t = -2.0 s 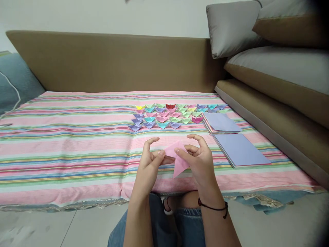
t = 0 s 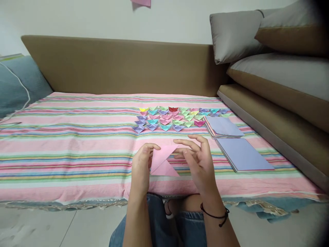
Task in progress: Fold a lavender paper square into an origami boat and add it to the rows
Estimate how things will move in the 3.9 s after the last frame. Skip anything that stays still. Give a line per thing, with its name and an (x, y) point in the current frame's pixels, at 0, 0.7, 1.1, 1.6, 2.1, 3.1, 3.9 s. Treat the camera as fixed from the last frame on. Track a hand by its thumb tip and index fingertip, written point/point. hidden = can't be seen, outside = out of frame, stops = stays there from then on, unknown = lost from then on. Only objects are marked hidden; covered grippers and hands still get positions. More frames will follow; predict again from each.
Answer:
pink folded origami paper: (162, 160) (178, 154) (171, 159) (171, 152) (171, 152) (175, 152) (176, 153)
left hand: (147, 144)/(160, 150) (166, 161)/(177, 159) (167, 164)/(173, 159) (171, 154)/(165, 156) (170, 153)/(164, 157) (173, 153)/(167, 158) (180, 154)/(161, 144)
right hand: (184, 149)/(188, 138) (186, 146)/(188, 147) (180, 154)/(175, 150) (178, 153)/(174, 151) (177, 153)/(175, 147) (177, 152)/(184, 146) (182, 147)/(191, 144)

